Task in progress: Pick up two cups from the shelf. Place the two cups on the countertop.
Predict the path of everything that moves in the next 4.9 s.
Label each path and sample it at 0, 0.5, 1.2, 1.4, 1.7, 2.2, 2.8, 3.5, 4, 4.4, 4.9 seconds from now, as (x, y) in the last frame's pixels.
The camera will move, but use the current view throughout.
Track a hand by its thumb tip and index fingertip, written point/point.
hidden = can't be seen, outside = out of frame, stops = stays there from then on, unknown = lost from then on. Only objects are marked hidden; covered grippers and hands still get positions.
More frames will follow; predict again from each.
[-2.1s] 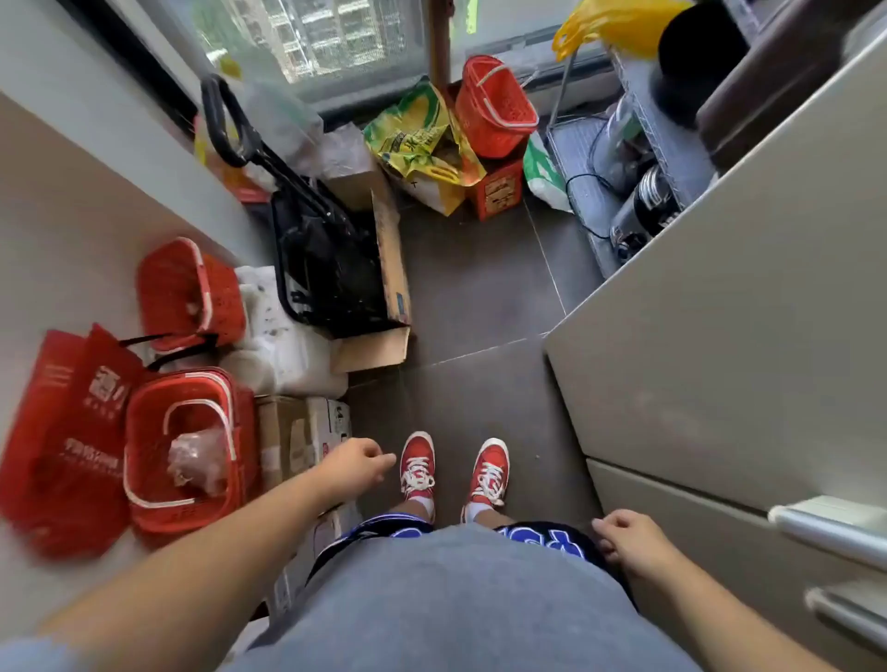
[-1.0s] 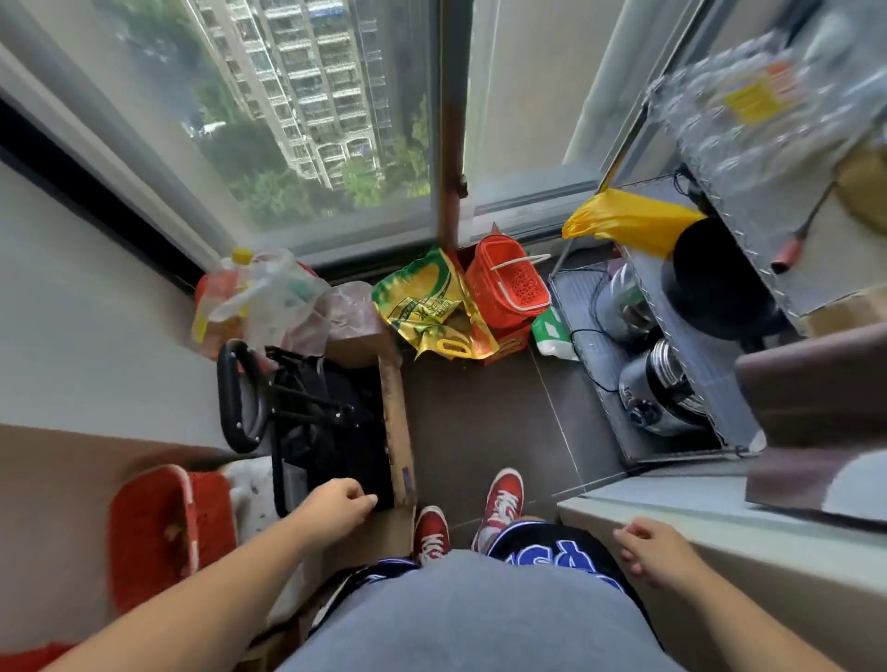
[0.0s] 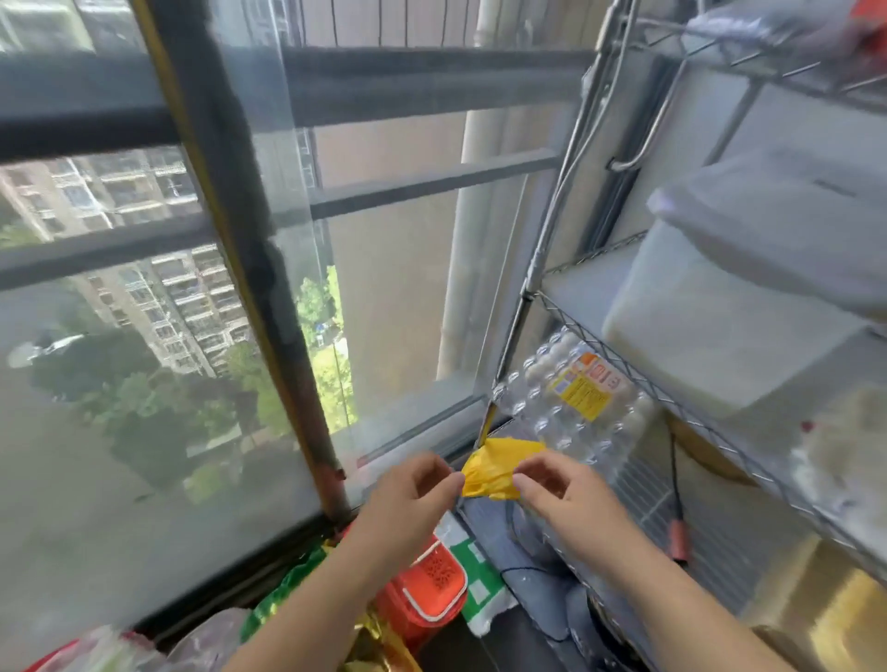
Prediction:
left hand: (461, 477)/(456, 494) (666, 187)/(652, 203) unknown
right hand: (514, 484)/(513, 486) (730, 228)/(734, 192) unknown

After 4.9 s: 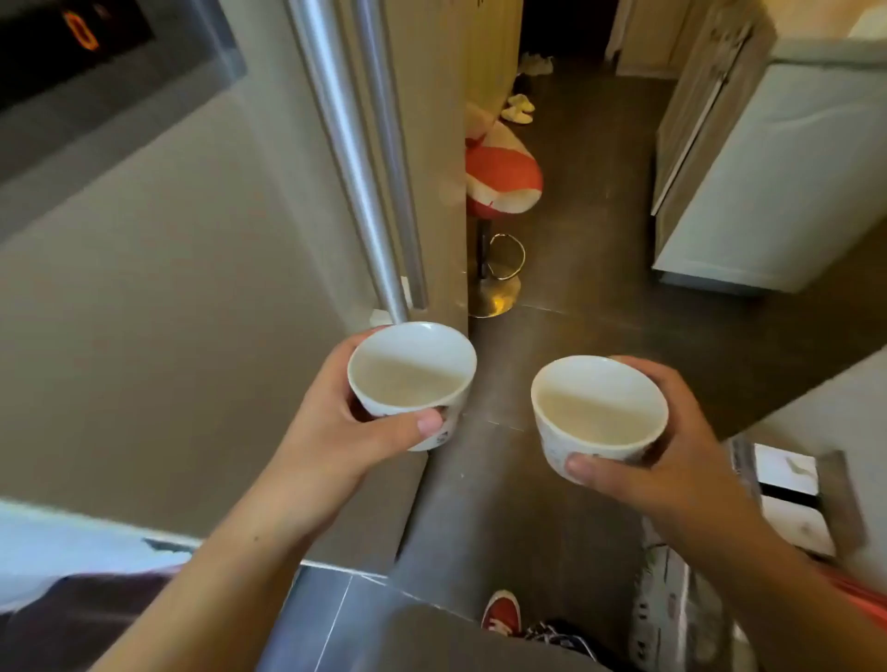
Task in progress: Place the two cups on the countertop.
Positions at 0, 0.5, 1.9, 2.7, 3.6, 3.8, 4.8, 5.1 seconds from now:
small white patterned cup: (413, 381) (506, 307) (754, 138) outside outside outside outside outside
small white patterned cup: (597, 416) (671, 328) (872, 181) outside outside outside outside outside
left hand: (437, 423)/(406, 336) (529, 325)/(507, 276) (769, 137)/(762, 116) outside outside outside outside outside
right hand: (570, 474)/(613, 357) (648, 328)/(701, 271) (859, 150)/outside outside outside outside outside outside

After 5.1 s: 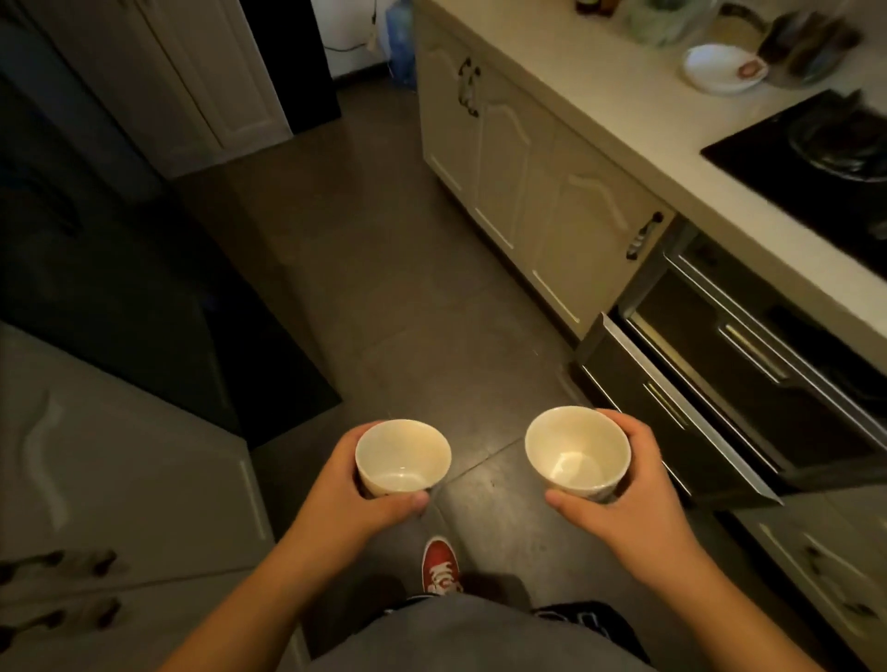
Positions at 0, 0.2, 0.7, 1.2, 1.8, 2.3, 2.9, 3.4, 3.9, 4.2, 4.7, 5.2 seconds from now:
small white patterned cup: (403, 460) (434, 361) (519, 207) (442, 135) (400, 48) outside outside outside outside outside outside outside
small white patterned cup: (577, 453) (609, 400) (643, 236) (519, 125) (495, 56) outside outside outside outside outside outside outside
left hand: (425, 500)/(392, 426) (449, 401)/(426, 343) (535, 237)/(499, 207) (460, 161)/(426, 140) (412, 69)/(391, 53) (423, 12)/(408, 3) outside outside outside outside outside outside
right hand: (546, 508)/(594, 417) (578, 451)/(626, 369) (622, 282)/(651, 210) (511, 160)/(520, 106) (483, 88)/(498, 46) (470, 15)/outside outside outside outside outside outside outside

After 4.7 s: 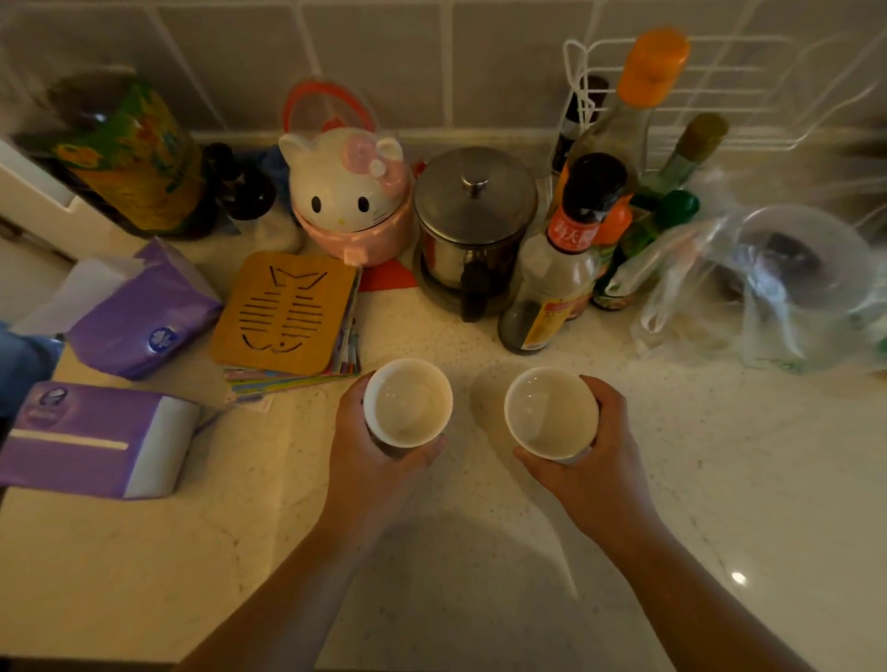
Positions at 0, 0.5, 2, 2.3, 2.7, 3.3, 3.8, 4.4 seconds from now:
small white patterned cup: (407, 405) (409, 405) (405, 458) hidden hidden hidden hidden hidden
left hand: (449, 443)/(382, 370) (449, 444)/(383, 369) outside outside outside outside outside outside
right hand: (509, 458)/(579, 375) (513, 452)/(578, 374) outside outside outside outside outside outside

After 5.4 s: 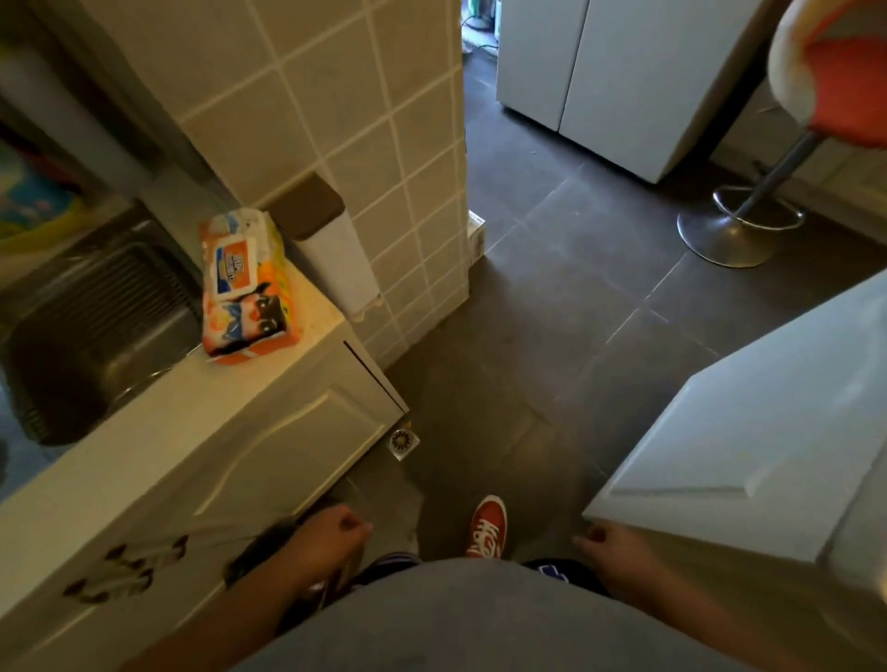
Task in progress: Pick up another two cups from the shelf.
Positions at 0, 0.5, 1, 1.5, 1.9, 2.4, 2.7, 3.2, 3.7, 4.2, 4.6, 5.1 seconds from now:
left hand: (368, 528)/(362, 538) (414, 388)/(404, 393) (538, 239)/(534, 241) (543, 187)/(535, 195) (533, 148)/(526, 157) (559, 43)/(553, 54) (545, 26)/(541, 36) (481, 42)/(482, 49) outside outside outside outside
right hand: (572, 543)/(581, 559) (581, 382)/(588, 394) (678, 362)/(685, 375) (711, 207)/(721, 212) (679, 131)/(687, 136) (704, 85)/(712, 83) (660, 27)/(670, 28) outside outside outside outside outside

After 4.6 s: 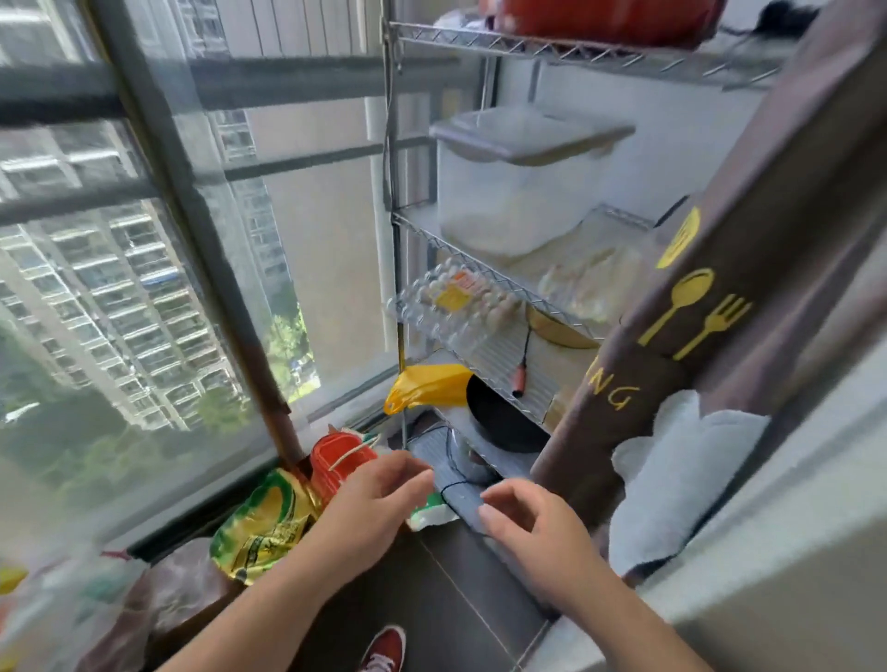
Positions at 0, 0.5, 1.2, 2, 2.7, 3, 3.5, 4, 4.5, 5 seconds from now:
white cartoon mug with handle: hidden outside outside outside outside outside outside outside (574, 79) (518, 349)
yellow cup with handle: hidden outside outside outside outside outside outside outside (726, 24) (597, 442)
left hand: (433, 474)/(439, 475) (535, 147)/(546, 149) outside outside outside outside outside outside (526, 88)/(495, 100) (473, 321)/(452, 322)
right hand: (480, 515)/(480, 513) (544, 208)/(551, 176) outside outside outside outside unknown

